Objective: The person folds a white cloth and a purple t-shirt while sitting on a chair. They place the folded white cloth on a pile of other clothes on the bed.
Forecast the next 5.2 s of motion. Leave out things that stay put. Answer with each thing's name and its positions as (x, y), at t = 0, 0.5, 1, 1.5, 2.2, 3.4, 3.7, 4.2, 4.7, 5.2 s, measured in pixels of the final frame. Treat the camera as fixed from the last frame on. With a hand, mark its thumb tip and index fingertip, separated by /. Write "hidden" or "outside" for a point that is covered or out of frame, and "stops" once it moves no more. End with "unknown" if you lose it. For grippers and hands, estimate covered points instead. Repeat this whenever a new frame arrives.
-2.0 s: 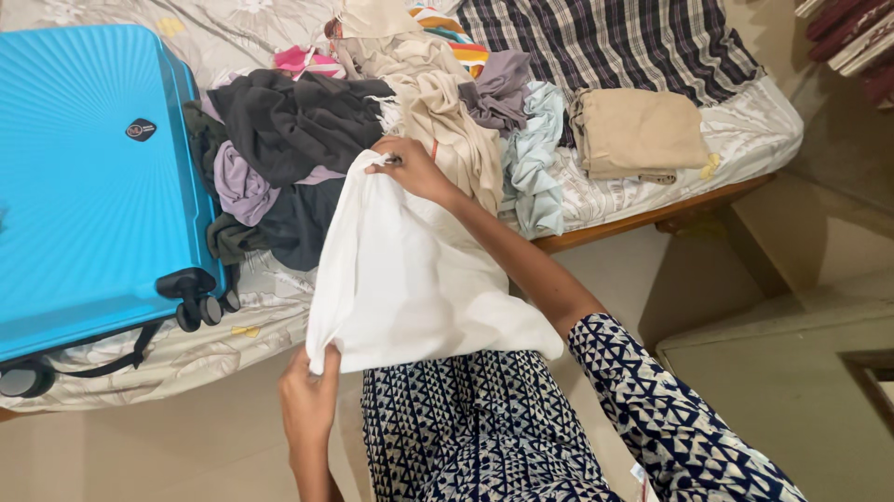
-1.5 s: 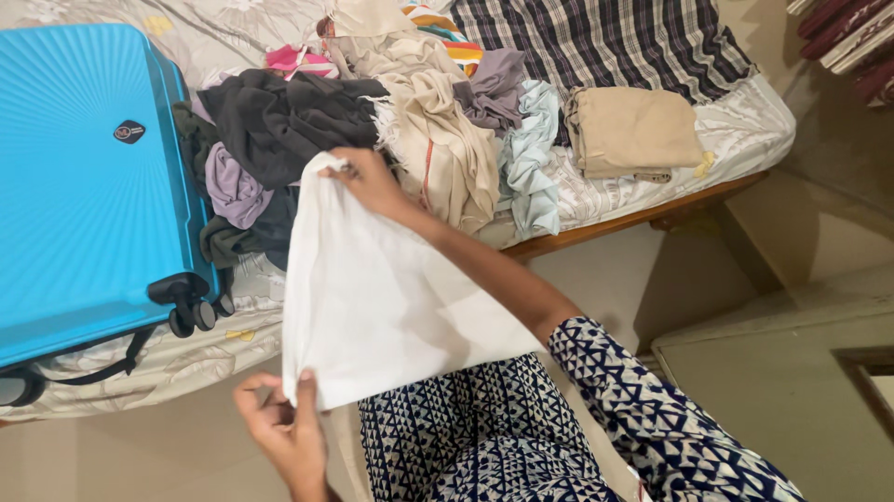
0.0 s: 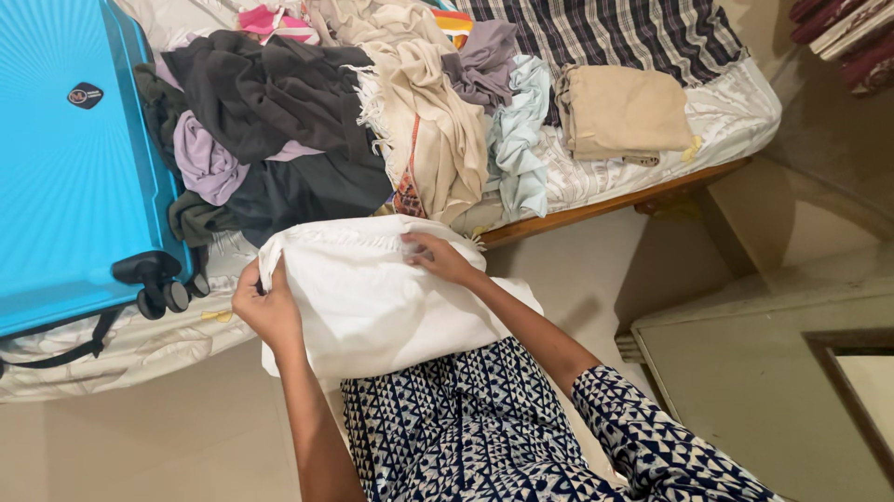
white fringed cloth: (377, 297) (372, 295) (370, 299) (367, 304) (309, 317) (339, 279) (336, 281) (331, 285) (334, 283) (369, 266)
left hand: (278, 257)/(270, 251) (256, 262)/(250, 257) (254, 266)/(247, 261) (249, 277)/(243, 268) (87, 402)/(88, 411) (194, 291)/(188, 289) (189, 294)/(186, 293) (172, 307)/(164, 305) (190, 300)/(184, 299) (245, 261)/(246, 255)
right hand: (409, 262)/(403, 240) (439, 229)/(439, 221) (437, 250)/(434, 215) (438, 257)/(433, 233) (483, 218)/(480, 203) (454, 214)/(453, 198) (400, 232)/(384, 215) (374, 202)/(375, 196) (377, 227)/(370, 212) (324, 419)/(326, 327)

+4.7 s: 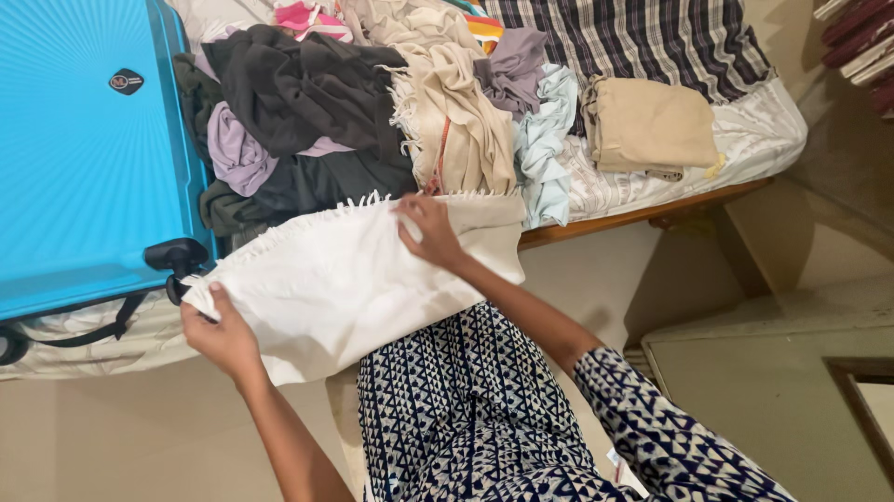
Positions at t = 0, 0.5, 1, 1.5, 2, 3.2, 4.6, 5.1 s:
white fringed cloth: (355, 279) (391, 264) (394, 260) (294, 328) (256, 322) (387, 348) (384, 217) (409, 201)
left hand: (214, 287)/(208, 286) (272, 252)/(273, 246) (285, 255)/(299, 243) (176, 352)/(120, 329) (26, 433)/(14, 380) (287, 300)/(312, 308) (292, 171)/(241, 125) (306, 187)/(268, 163)
right hand: (399, 226)/(394, 211) (338, 414)/(344, 322) (357, 345)/(364, 317) (391, 406)/(342, 369) (394, 243)/(351, 223) (424, 312)/(430, 302) (479, 199)/(472, 187) (492, 187)/(487, 154)

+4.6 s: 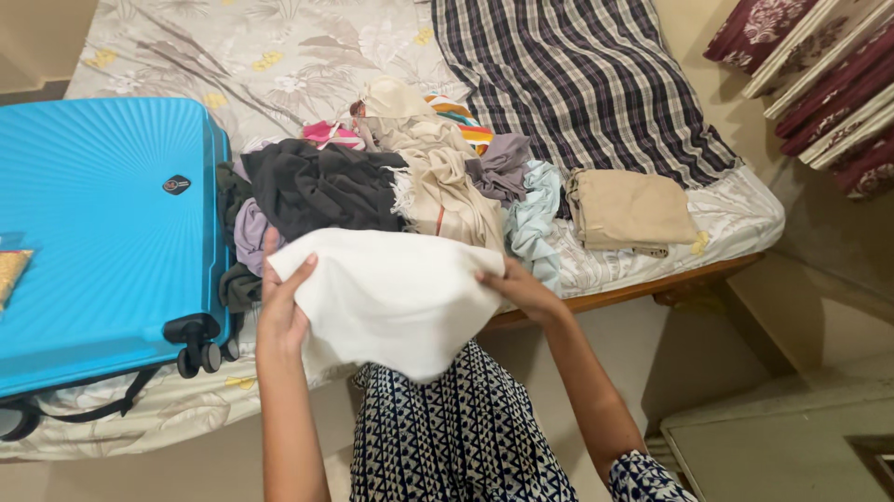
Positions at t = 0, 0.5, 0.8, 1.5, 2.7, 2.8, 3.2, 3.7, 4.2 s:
white fringed cloth: (391, 296) (414, 281) (444, 302) (389, 299) (389, 280) (388, 277) (406, 300) (397, 311) (445, 399)
left hand: (315, 261)/(277, 228) (326, 275)/(296, 257) (352, 310)/(366, 304) (295, 269)/(290, 263) (298, 274)/(237, 233) (296, 280)/(236, 241) (303, 298)/(259, 268) (295, 339)/(290, 314) outside/(388, 465)
right hand: (474, 276)/(469, 266) (481, 264)/(477, 237) (482, 260)/(476, 234) (500, 240)/(493, 239) (490, 238)/(494, 224) (490, 239)/(493, 223) (488, 238)/(484, 223) (507, 275)/(505, 265) (569, 433)/(556, 422)

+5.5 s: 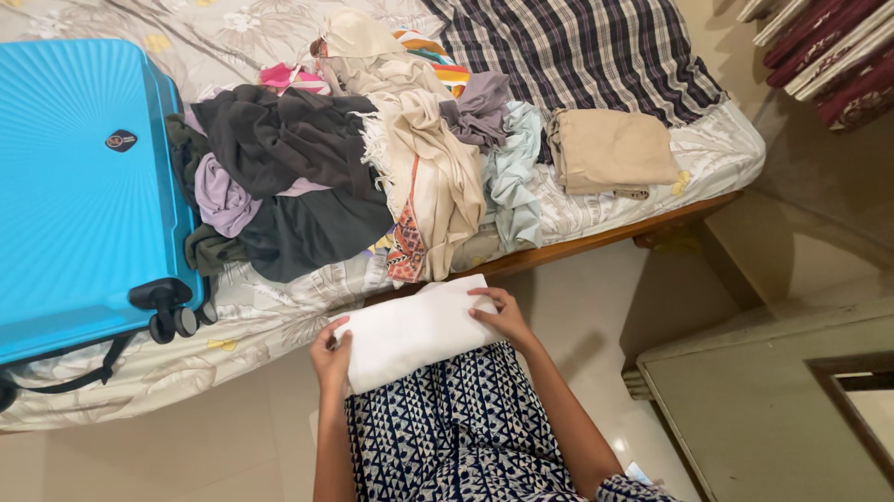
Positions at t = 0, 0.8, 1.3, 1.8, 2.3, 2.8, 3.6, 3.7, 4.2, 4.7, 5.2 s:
white fringed cloth: (416, 332) (414, 326) (415, 321) (418, 333) (411, 330) (413, 329) (419, 327) (418, 322) (404, 318) (396, 317) (413, 344)
left hand: (351, 331)/(345, 318) (353, 336)/(340, 319) (416, 310)/(400, 289) (395, 323)/(362, 309) (386, 325)/(352, 316) (383, 325)/(349, 317) (384, 323)/(350, 313) (384, 327)/(358, 312) (360, 336)/(387, 313) (373, 337)/(389, 326) (414, 367)/(386, 333)
right hand: (472, 313)/(471, 294) (468, 311)/(470, 288) (417, 308)/(420, 280) (422, 316)/(446, 279) (435, 308)/(456, 280) (445, 300)/(473, 278) (455, 289)/(468, 282) (450, 286)/(465, 275) (425, 340)/(416, 328) (451, 404)/(432, 398) (436, 351)/(436, 291)

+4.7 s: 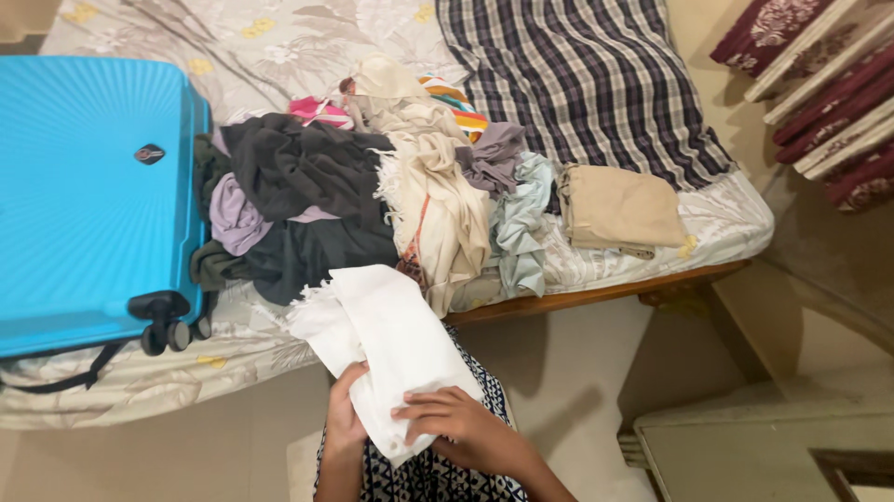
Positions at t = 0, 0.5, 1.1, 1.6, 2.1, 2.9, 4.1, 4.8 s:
white fringed cloth: (388, 351) (400, 382) (423, 382) (448, 368) (468, 346) (445, 345) (556, 340) (621, 268)
left hand: (362, 369)/(380, 359) (399, 406)/(377, 365) (461, 404)/(445, 359) (434, 385)/(410, 349) (414, 383)/(412, 379) (362, 366)/(365, 357) (476, 389)/(457, 361) (462, 393)/(451, 370)
right hand: (432, 451)/(412, 443) (423, 394)/(431, 331) (447, 376)/(430, 380) (475, 350)/(449, 350) (521, 341)/(495, 327) (538, 330)/(524, 321) (581, 343)/(581, 335) (626, 276)/(639, 266)

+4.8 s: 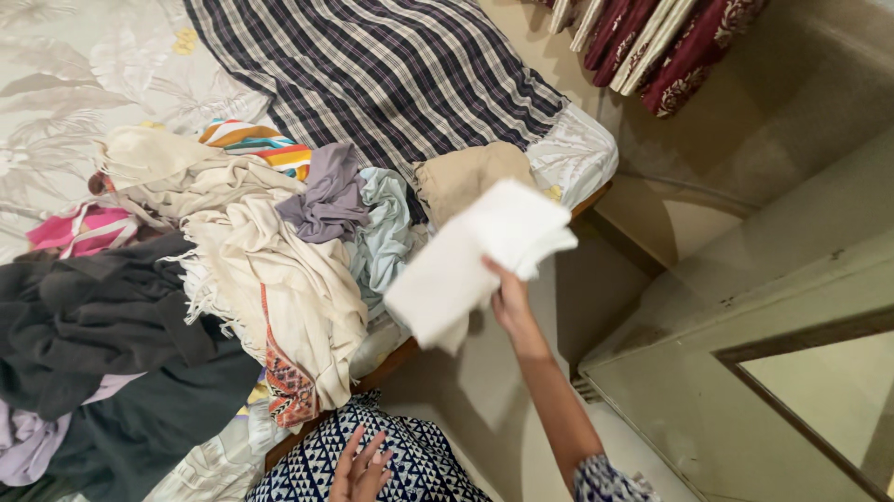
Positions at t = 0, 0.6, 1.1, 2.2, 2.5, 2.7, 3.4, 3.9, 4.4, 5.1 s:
white fringed cloth: (475, 261) (472, 193) (468, 192) (457, 187) stops
grayish-purple t-shirt: (326, 195) (326, 195) (326, 195) (326, 195) (326, 195) (326, 195) (326, 195) (318, 186) (334, 205) (386, 252)
left hand: (376, 456)/(360, 432) (352, 458)/(341, 438) (339, 463)/(329, 442) (265, 410)/(242, 392) (234, 353)/(195, 335) (243, 340)/(187, 309) (274, 370)/(230, 319) (273, 369)/(231, 322) (278, 373)/(230, 321) (280, 369)/(236, 331)
right hand: (486, 263)/(496, 243) (477, 199)/(496, 193) (466, 209)/(493, 195) (318, 416)/(324, 381) (315, 416)/(318, 385) (320, 407)/(326, 375) (322, 242)/(328, 218) (321, 241)/(329, 196) (365, 271)/(371, 249) (407, 352)/(415, 334)

